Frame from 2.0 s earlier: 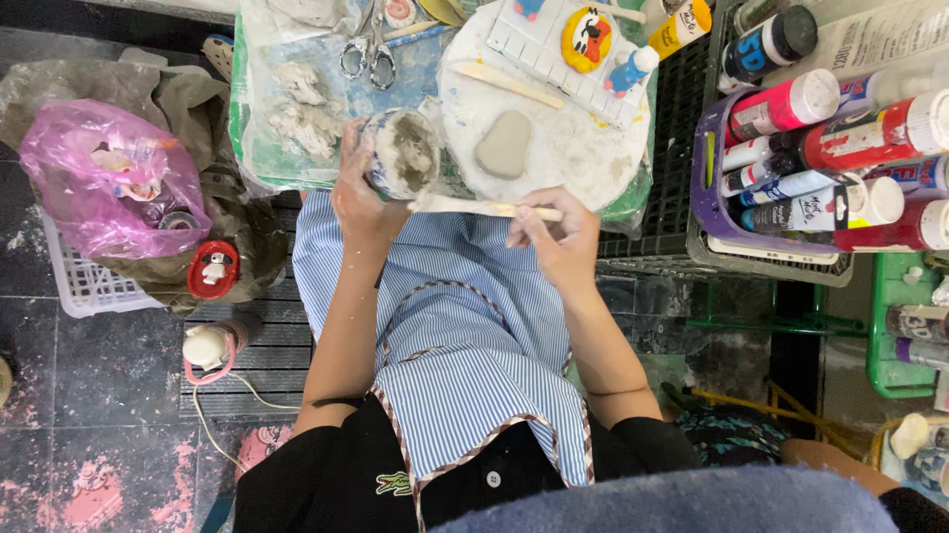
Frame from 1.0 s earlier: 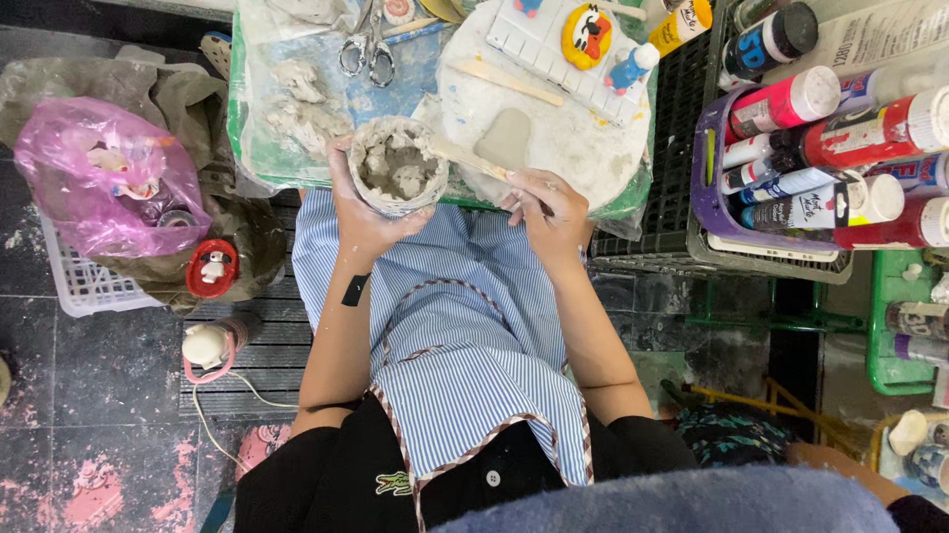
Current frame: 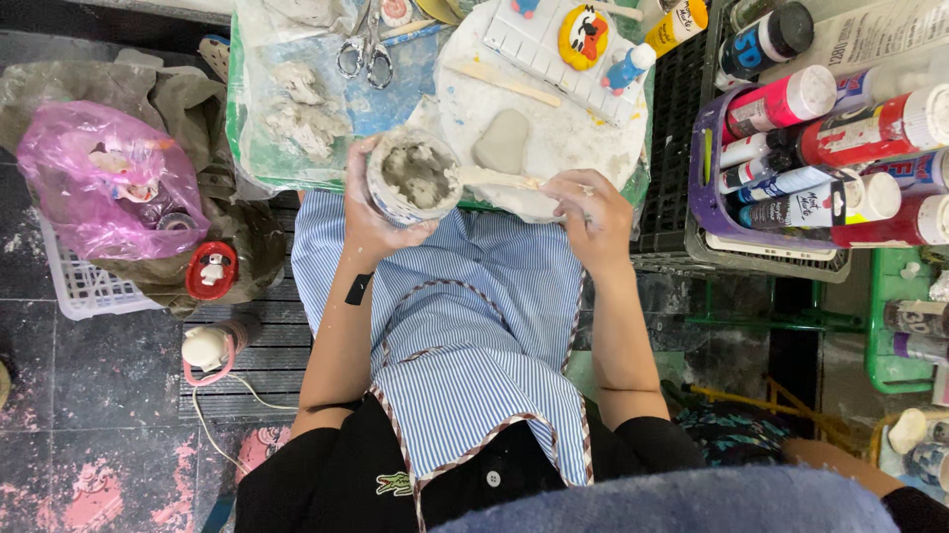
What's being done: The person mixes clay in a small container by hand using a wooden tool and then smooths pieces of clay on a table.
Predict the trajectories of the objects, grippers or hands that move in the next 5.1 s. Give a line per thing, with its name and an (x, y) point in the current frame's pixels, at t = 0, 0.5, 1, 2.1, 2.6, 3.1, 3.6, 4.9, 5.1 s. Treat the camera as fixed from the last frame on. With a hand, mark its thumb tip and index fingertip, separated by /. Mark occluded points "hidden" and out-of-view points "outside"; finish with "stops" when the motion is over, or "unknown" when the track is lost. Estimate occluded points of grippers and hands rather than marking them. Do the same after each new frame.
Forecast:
small blue-and-white cup of clay: (412, 178) (425, 198) (415, 186) (416, 212) (423, 213) (421, 207) (418, 201) (393, 170) (406, 182)
clay-coated wooden sculpting tool: (507, 181) (527, 198) (547, 156) (483, 167) (482, 170) (491, 160) (496, 164) (537, 162) (489, 153)
left hand: (437, 222)/(384, 138) (441, 248)/(405, 150) (432, 232)/(383, 142) (372, 191)/(411, 173) (375, 195)/(417, 170) (394, 218)/(419, 164) (394, 215)/(410, 155) (415, 211)/(353, 137) (428, 227)/(364, 141)
right hand: (567, 195)/(548, 183) (583, 211)/(562, 194) (604, 163)/(600, 153) (541, 170)/(512, 161) (541, 175)/(507, 169) (550, 173)/(520, 160) (553, 181)/(524, 165) (571, 176)/(562, 159) (537, 171)/(524, 156)

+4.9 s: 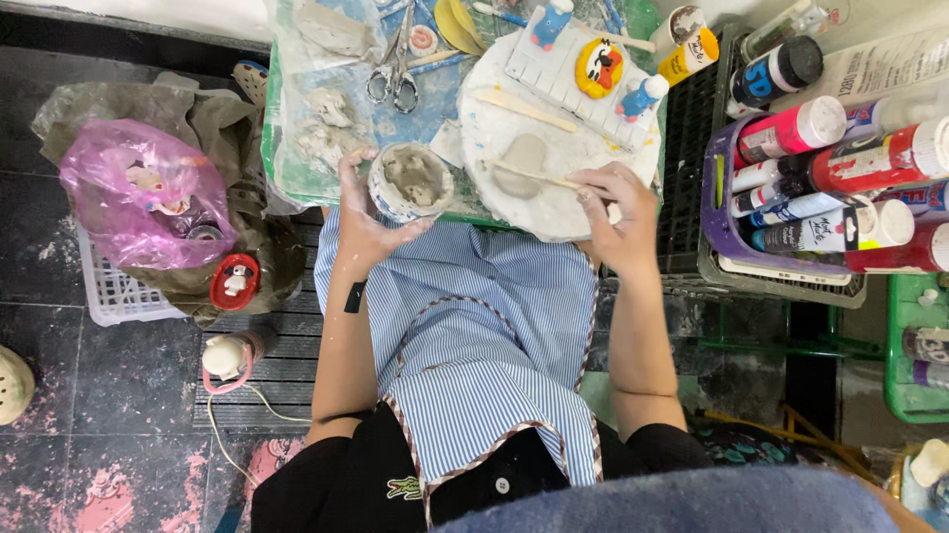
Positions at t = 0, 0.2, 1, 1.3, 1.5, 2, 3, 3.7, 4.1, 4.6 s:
small blue-and-white cup of clay: (411, 184) (422, 196) (410, 190) (408, 196) (409, 195) (407, 203) (425, 197) (433, 209) stops
clay-coated wooden sculpting tool: (549, 179) (503, 170) (498, 175) (499, 171) (497, 172) (507, 180) (509, 148) (505, 149) (517, 158) (499, 149)
left hand: (430, 223)/(374, 151) (442, 239)/(385, 156) (439, 232)/(369, 147) (429, 239)/(365, 149) (429, 236)/(372, 150) (409, 246)/(390, 154) (452, 237)/(388, 141) (454, 257)/(404, 155) (453, 250)/(397, 154) (448, 247)/(406, 169)
right hand: (581, 193)/(573, 178) (549, 188)/(537, 174) (540, 190)/(528, 175) (540, 182)/(524, 170) (539, 184)/(519, 169) (559, 186)/(535, 172) (563, 155)/(556, 143) (551, 152)/(538, 142) (563, 160)/(550, 154) (551, 146)/(539, 140)

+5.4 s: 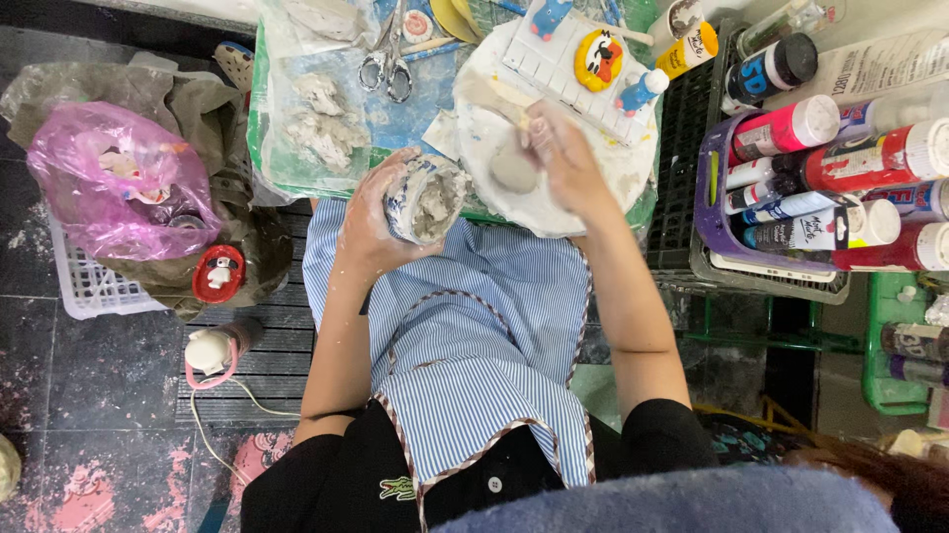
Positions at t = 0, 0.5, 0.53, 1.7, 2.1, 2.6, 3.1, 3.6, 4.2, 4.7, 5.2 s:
small blue-and-white cup of clay: (424, 200) (427, 204) (426, 199) (416, 195) (411, 190) (410, 188) (402, 184) (406, 176) (408, 172) (413, 168) (420, 170)
clay-coated wooden sculpting tool: (504, 108) (446, 107) (443, 105) (462, 160) (487, 184) (482, 185) (480, 211) (480, 159) (459, 137) (428, 134) (433, 141)
left hand: (446, 243)/(402, 165) (451, 245)/(400, 158) (451, 245)/(401, 157) (440, 235)/(373, 140) (434, 228)/(366, 139) (440, 226)/(365, 140) (429, 222)/(357, 142) (437, 205)/(362, 143) (441, 206)/(369, 136) (432, 205)/(364, 130) (440, 211)/(371, 113)
right hand: (530, 122)/(511, 121) (452, 171)/(467, 146) (452, 170)/(467, 145) (474, 185)/(464, 154) (500, 179)/(479, 162) (492, 186)/(496, 190) (473, 210)/(480, 195) (509, 197)/(501, 200) (500, 141)/(494, 127) (469, 140)/(452, 128) (471, 143)/(464, 137)

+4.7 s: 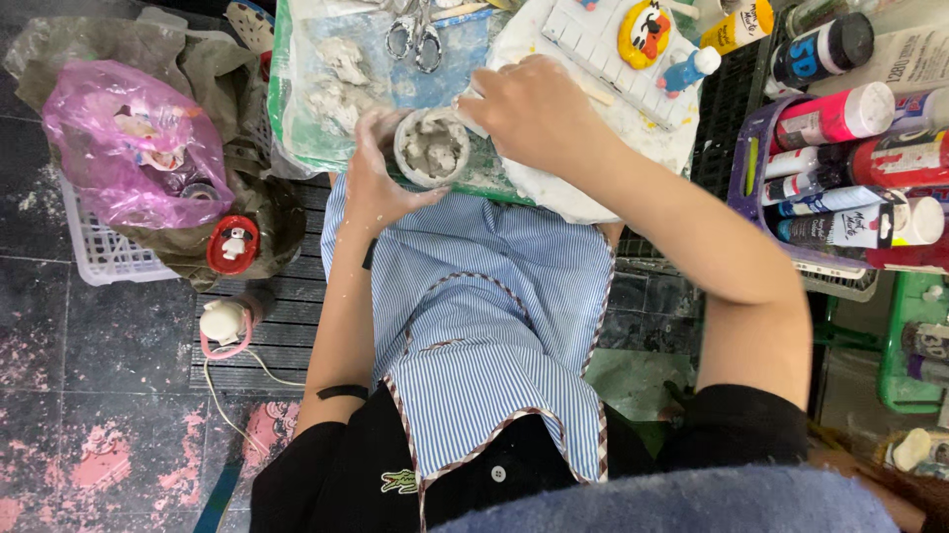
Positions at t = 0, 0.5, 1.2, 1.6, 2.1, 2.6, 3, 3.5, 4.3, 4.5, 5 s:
clay-coated wooden sculpting tool: (449, 113) (455, 120) (456, 116) (470, 139) (483, 156) (473, 168) (465, 167) (442, 150) (470, 139) (476, 134) (484, 144)
left hand: (449, 188)/(382, 105) (457, 194)/(390, 88) (455, 195)/(407, 99) (458, 192)/(417, 110) (465, 181)/(406, 105) (477, 172)/(405, 107) (471, 165)/(395, 108) (454, 183)/(385, 100) stops
right hand: (493, 121)/(476, 107) (494, 124)/(487, 117) (496, 109)/(487, 106) (508, 139)/(495, 127) (503, 156)/(500, 149) (498, 168)/(490, 172) (480, 164)/(472, 177) (442, 168)/(435, 161) (470, 128)/(481, 129) (482, 122)/(505, 122) (506, 131)/(530, 134)

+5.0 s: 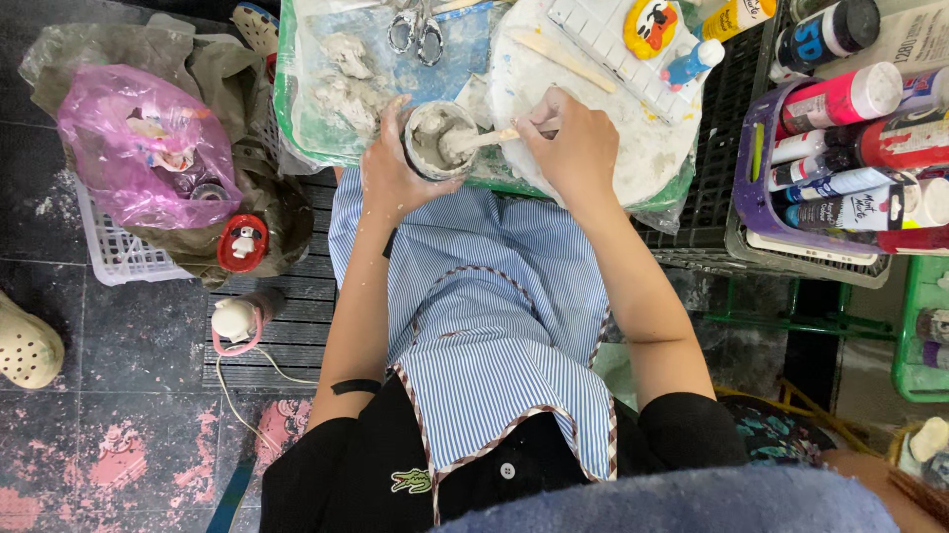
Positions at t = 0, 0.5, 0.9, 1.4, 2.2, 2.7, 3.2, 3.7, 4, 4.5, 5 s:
clay-coated wooden sculpting tool: (497, 136) (517, 127) (476, 117) (462, 139) (471, 120) (465, 128) (455, 122) (492, 132) (485, 165) (469, 140) (450, 146)
right hand: (518, 122)/(543, 125) (545, 112)/(559, 113) (508, 102)/(498, 94) (480, 104)/(476, 114) (500, 96)/(494, 98) (484, 116)/(481, 110) (475, 110)/(473, 104) (542, 122)/(533, 120) (526, 163)/(510, 169) (481, 120)/(486, 114) (484, 115)/(476, 116)

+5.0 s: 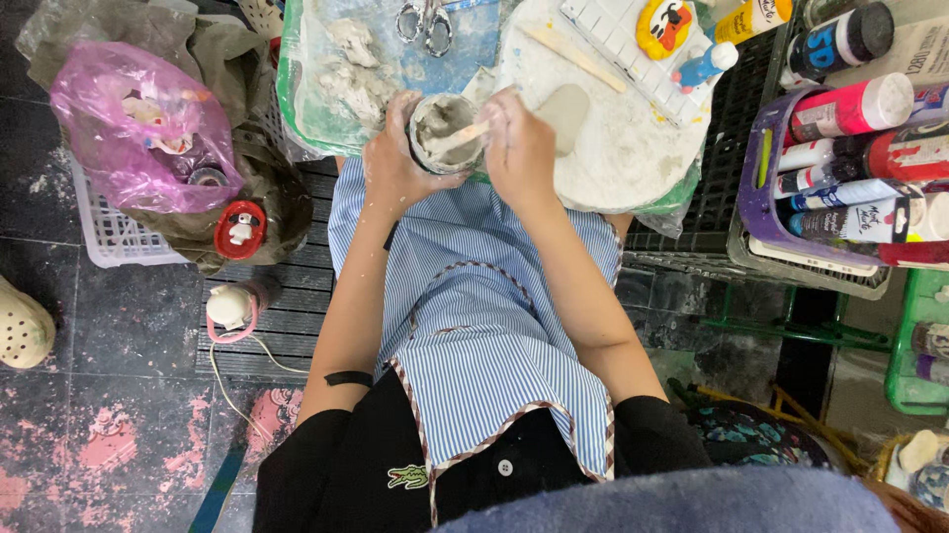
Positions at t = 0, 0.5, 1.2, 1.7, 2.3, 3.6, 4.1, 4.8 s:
clay-coated wooden sculpting tool: (460, 138) (490, 117) (457, 126) (494, 112) (511, 104) (478, 122) (467, 133) (475, 112)
right hand: (496, 108)/(488, 109) (524, 86)/(515, 94) (482, 112)/(475, 111) (534, 87)/(522, 91) (554, 80)/(537, 86) (516, 106)/(507, 107) (476, 115)/(477, 109) (465, 120)/(478, 112)

